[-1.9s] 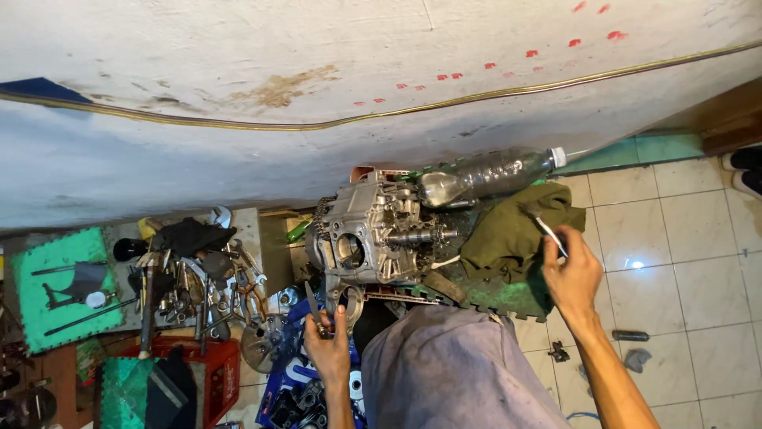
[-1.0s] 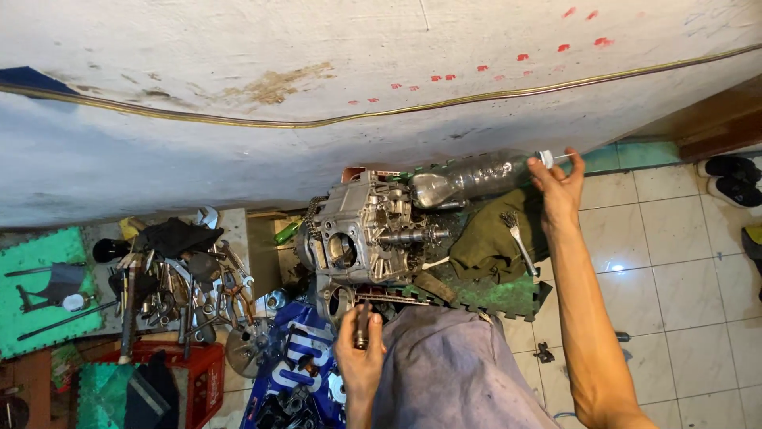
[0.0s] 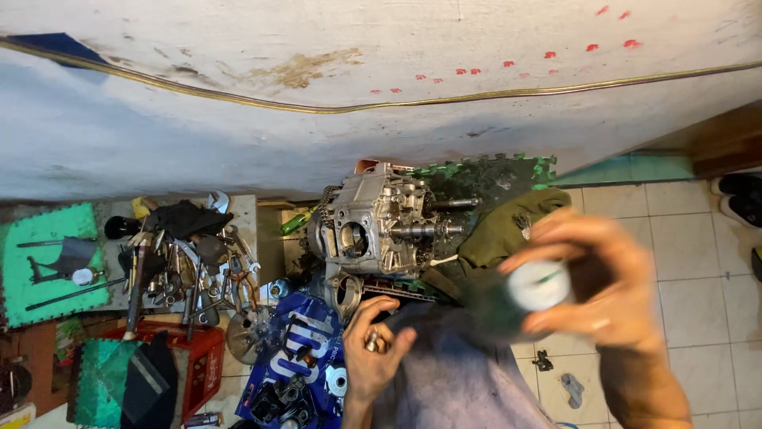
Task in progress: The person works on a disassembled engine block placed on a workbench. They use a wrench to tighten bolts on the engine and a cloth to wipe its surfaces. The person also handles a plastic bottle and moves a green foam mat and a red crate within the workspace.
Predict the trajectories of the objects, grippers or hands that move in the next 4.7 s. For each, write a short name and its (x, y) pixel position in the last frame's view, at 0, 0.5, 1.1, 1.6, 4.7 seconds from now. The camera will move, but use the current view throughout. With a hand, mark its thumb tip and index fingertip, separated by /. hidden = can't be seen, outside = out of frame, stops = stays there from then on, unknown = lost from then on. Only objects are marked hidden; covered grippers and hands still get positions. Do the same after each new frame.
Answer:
clear plastic bottle with nozzle cap: (514, 298) (352, 364) (317, 342) hidden (58, 335)
slim dark metal hand tool: (374, 342) hidden hidden hidden (64, 349)
left hand: (410, 329)/(393, 303) (379, 393)/(347, 335) (339, 369)/(293, 329) unknown
right hand: (535, 331)/(550, 234) (395, 381)/(385, 336) (436, 317)/(429, 291) (342, 316)/(337, 312) unknown

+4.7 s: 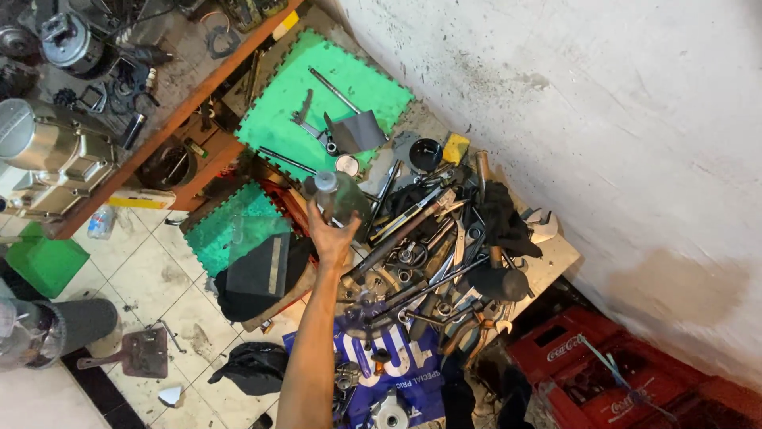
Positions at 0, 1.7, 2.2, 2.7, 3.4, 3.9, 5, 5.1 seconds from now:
clear plastic bottle with nozzle cap: (337, 198) (351, 184) stops
slim dark metal hand tool: (338, 224) (360, 279) (421, 274) hidden hidden hidden hidden hidden
left hand: (356, 212)/(319, 194) (371, 283)/(361, 271) (423, 268)/(427, 261) (434, 240)/(424, 237) (557, 388)/(553, 371) outside outside outside

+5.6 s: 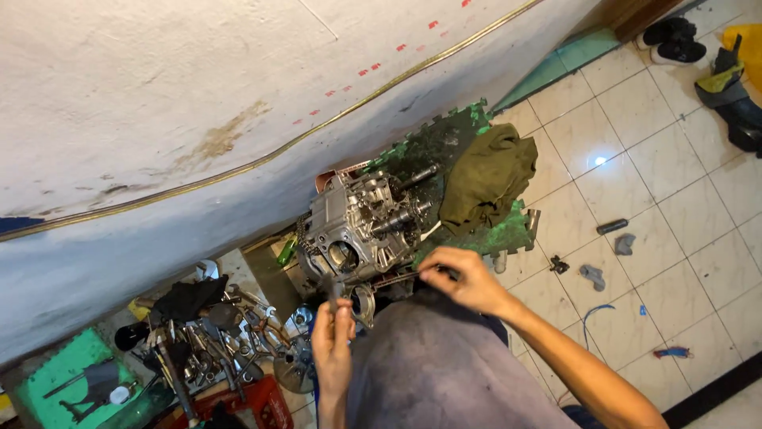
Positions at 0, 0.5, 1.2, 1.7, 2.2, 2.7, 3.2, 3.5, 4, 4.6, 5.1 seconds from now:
small silver wrench-like tool: (337, 296) (372, 301) (306, 339) hidden hidden hidden hidden hidden hidden hidden hidden
olive green cloth: (488, 176) (488, 176) (488, 176) (488, 176) (488, 176) (488, 176) (488, 176) (481, 168) (570, 121) (372, 298) (334, 327)
white toothbrush: (430, 231) (430, 231) (430, 231) (430, 231) (430, 231) (430, 231) (430, 231) (430, 231) (430, 231) (430, 231) (443, 222)
left hand: (343, 311)/(351, 308) (374, 312)/(378, 301) (300, 339)/(300, 329) (270, 343)/(270, 340) (240, 340)/(246, 334) (241, 342)/(230, 337) (276, 332)/(273, 329) (318, 316)/(317, 309) (338, 330)/(336, 327) (364, 334)/(371, 306) (327, 329)/(324, 306)
right hand: (421, 282)/(420, 276) (435, 285)/(433, 280) (428, 262)/(426, 253) (442, 265)/(441, 255) (474, 313)/(474, 302) (445, 322)/(444, 316) (467, 239)/(469, 227) (479, 209)/(471, 174) (610, 120)/(609, 108) (400, 315)/(389, 284) (466, 222)/(449, 200)

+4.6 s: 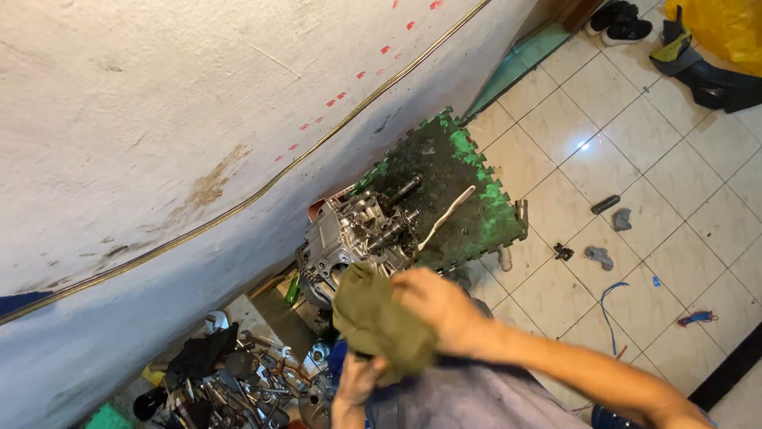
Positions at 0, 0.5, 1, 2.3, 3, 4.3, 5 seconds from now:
olive green cloth: (381, 322) (350, 357) (383, 342) (339, 348) (384, 328) outside outside
white toothbrush: (446, 217) (437, 233) (458, 236) (308, 321) (348, 295) hidden hidden
T-handle socket wrench: (522, 214) (522, 214) hidden (515, 217) (584, 203) hidden hidden
left hand: (381, 359)/(382, 329) (343, 361)/(336, 338) (377, 345)/(371, 316) (333, 351)/(320, 324) (388, 337)/(374, 305) (300, 415)/(290, 415) (243, 403)/(236, 419)
right hand: (409, 333)/(392, 305) (458, 229)/(437, 212) (494, 225)/(473, 212) (509, 219)/(508, 217) (583, 200)/(574, 193) (355, 368)/(350, 361) (431, 371)/(433, 365)

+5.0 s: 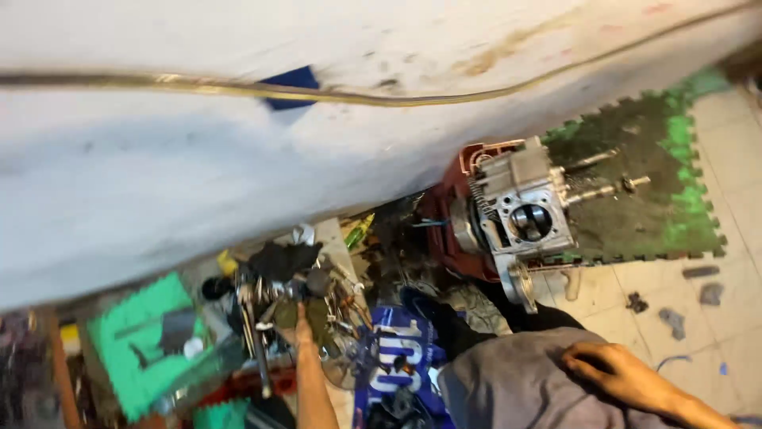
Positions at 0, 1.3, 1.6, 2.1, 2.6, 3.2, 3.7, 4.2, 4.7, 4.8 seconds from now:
olive green cloth: (292, 319) (319, 290) stops
metal engine block: (520, 206) (520, 206) (520, 206) (541, 213) (537, 226) (522, 271) (513, 301) (528, 300) (539, 315) (539, 312)
left hand: (315, 301)/(298, 312) (404, 261)/(404, 255) (459, 232)/(449, 224) (484, 214)/(480, 208) (482, 215)/(475, 212) (452, 265)/(441, 261) (434, 310)/(440, 299) (469, 313)/(461, 310) (485, 335)/(480, 338) (484, 328)/(479, 330)
right hand: (570, 366)/(566, 361) (659, 283)/(651, 278) (721, 214)/(722, 203) (630, 218)/(623, 195) (612, 242)/(615, 215) (634, 274)/(650, 261) (618, 310)/(629, 300) (628, 305)/(627, 287) (619, 312)/(615, 297) (619, 312)/(613, 291)

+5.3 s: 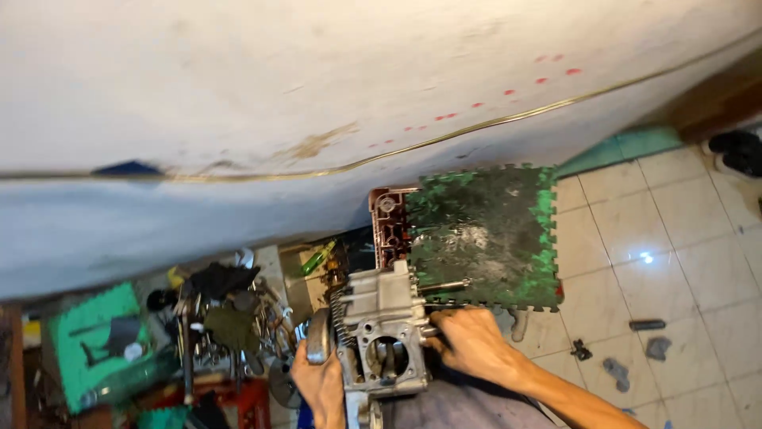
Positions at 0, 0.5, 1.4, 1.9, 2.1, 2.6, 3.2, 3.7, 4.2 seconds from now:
metal engine block: (376, 334) (372, 334) (371, 348) (370, 345) (370, 348) (367, 345) (370, 342) (366, 349) (364, 353)
grease-stained green foam mat: (485, 238) (485, 238) (485, 238) (489, 232) (510, 228) (678, 233) (514, 241) (501, 237) (498, 248)
left hand: (330, 345)/(327, 348) (327, 355)/(327, 341) (337, 362)/(327, 352) (335, 358)/(326, 337) (333, 361)/(328, 340) (332, 354)/(324, 337) (335, 354)/(328, 338) (335, 356)/(324, 342) (324, 365)/(318, 346)
right hand: (429, 340)/(440, 329) (433, 342)/(442, 326) (437, 349)/(444, 336) (540, 248)/(566, 238) (569, 242)/(586, 239) (725, 291)/(741, 284) (524, 300)/(527, 298) (506, 298)/(504, 300) (504, 313)/(507, 306)

